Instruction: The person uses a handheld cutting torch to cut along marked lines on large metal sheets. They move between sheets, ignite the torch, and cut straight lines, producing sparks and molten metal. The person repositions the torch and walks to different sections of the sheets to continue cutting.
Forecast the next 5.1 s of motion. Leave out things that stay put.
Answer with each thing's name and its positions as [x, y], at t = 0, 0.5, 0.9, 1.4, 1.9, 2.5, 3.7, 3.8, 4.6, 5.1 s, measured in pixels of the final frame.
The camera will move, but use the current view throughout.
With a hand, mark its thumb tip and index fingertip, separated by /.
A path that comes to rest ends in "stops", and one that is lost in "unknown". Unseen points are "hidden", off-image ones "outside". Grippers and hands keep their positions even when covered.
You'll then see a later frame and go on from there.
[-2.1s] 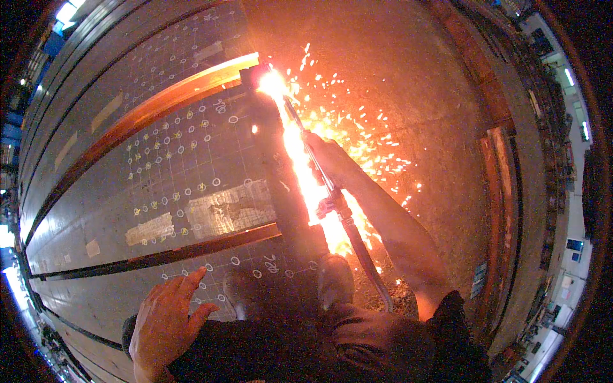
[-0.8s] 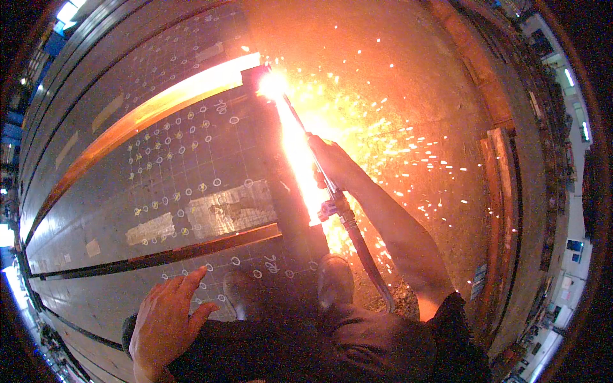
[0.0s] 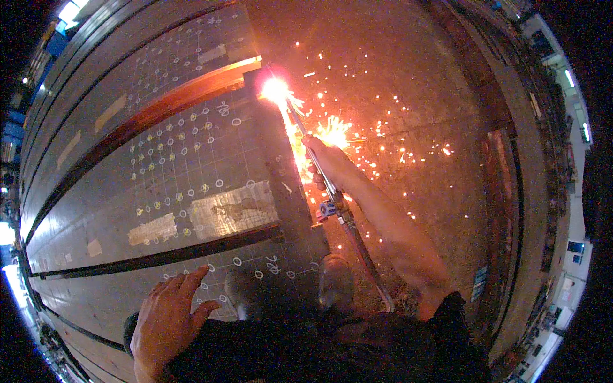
handheld gas cutting torch: [316, 163] [322, 162] [317, 164] [321, 165] [320, 166] [321, 169] [323, 174] [323, 175] [325, 177] [327, 179]
left hand: [216, 305]/[200, 270] [215, 306]/[200, 271] [216, 307]/[200, 271] [216, 308]/[202, 272] [216, 308]/[201, 271] [216, 310]/[203, 274] [217, 313]/[203, 277] stops
right hand: [308, 140]/[311, 162] [307, 158]/[312, 160] [311, 139]/[315, 164] [311, 137]/[316, 167] [314, 138]/[315, 167] [313, 142]/[313, 165] [314, 149]/[317, 170] [314, 149]/[318, 170] [317, 150]/[318, 174] [318, 153]/[320, 176]

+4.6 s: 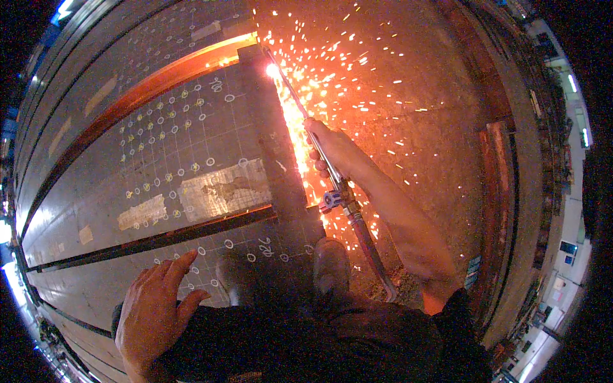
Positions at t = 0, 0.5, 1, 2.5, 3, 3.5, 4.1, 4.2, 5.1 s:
handheld gas cutting torch: [319, 149] [321, 151] [321, 153] [335, 139] [324, 116] [353, 109] [263, 171] [265, 174] [278, 171]
left hand: [203, 296]/[189, 256] [204, 297]/[189, 257] [206, 300]/[190, 259] [201, 275]/[189, 235] [210, 223]/[202, 193] [221, 222]/[212, 190] [189, 253]/[179, 218] [187, 257]/[178, 219] [200, 263]/[189, 226]
right hand: [311, 120]/[311, 146] [312, 122]/[314, 149] [314, 125]/[314, 152] [323, 127]/[325, 120] [316, 119]/[316, 113] [352, 112]/[348, 118] [273, 174]/[261, 184] [275, 178]/[261, 183] [290, 178]/[273, 181]

